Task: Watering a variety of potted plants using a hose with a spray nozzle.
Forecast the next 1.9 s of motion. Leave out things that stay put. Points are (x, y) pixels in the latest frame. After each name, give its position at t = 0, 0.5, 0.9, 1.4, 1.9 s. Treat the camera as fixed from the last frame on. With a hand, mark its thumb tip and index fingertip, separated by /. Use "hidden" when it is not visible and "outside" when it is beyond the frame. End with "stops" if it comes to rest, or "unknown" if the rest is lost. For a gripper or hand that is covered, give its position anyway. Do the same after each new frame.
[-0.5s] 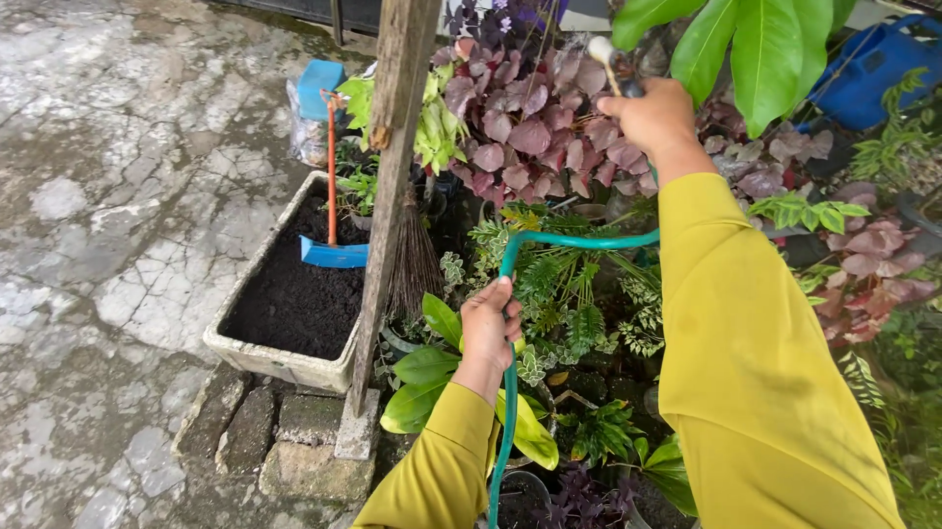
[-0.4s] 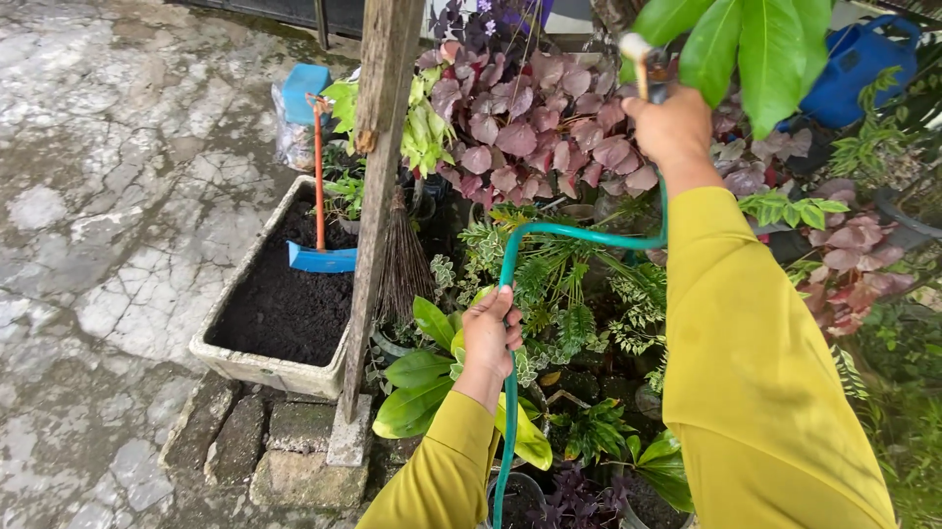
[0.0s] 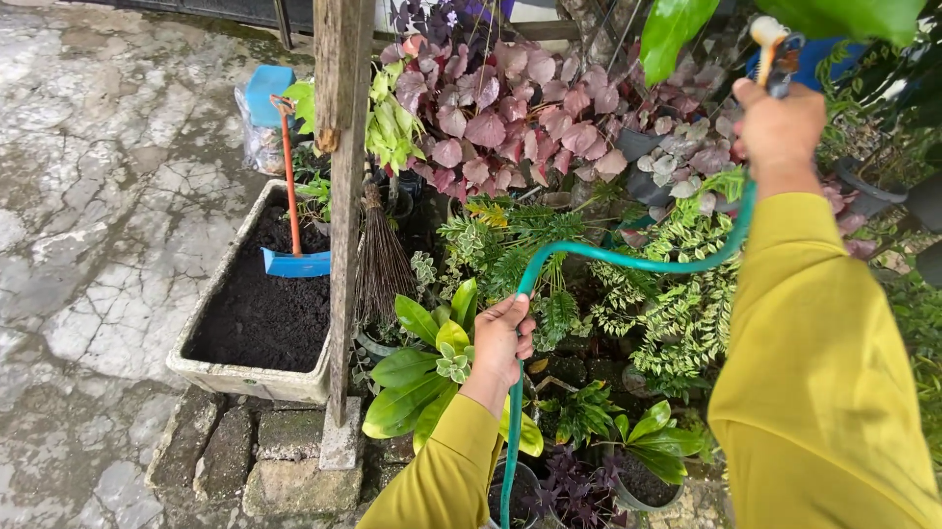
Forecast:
green garden hose: (548, 251) (573, 260) (546, 283) (484, 226) (517, 240)
spray nozzle with white tip: (773, 53) (906, 74) (710, 101) (517, 108) (658, 156)
left hand: (524, 297)/(536, 299) (540, 313)/(550, 315) (520, 321)/(530, 323) (483, 267)/(493, 270) (515, 274)/(525, 281)
right hand: (736, 88)/(748, 95) (851, 97)/(850, 112) (684, 132)/(705, 115) (517, 152)/(531, 135) (639, 193)/(655, 174)

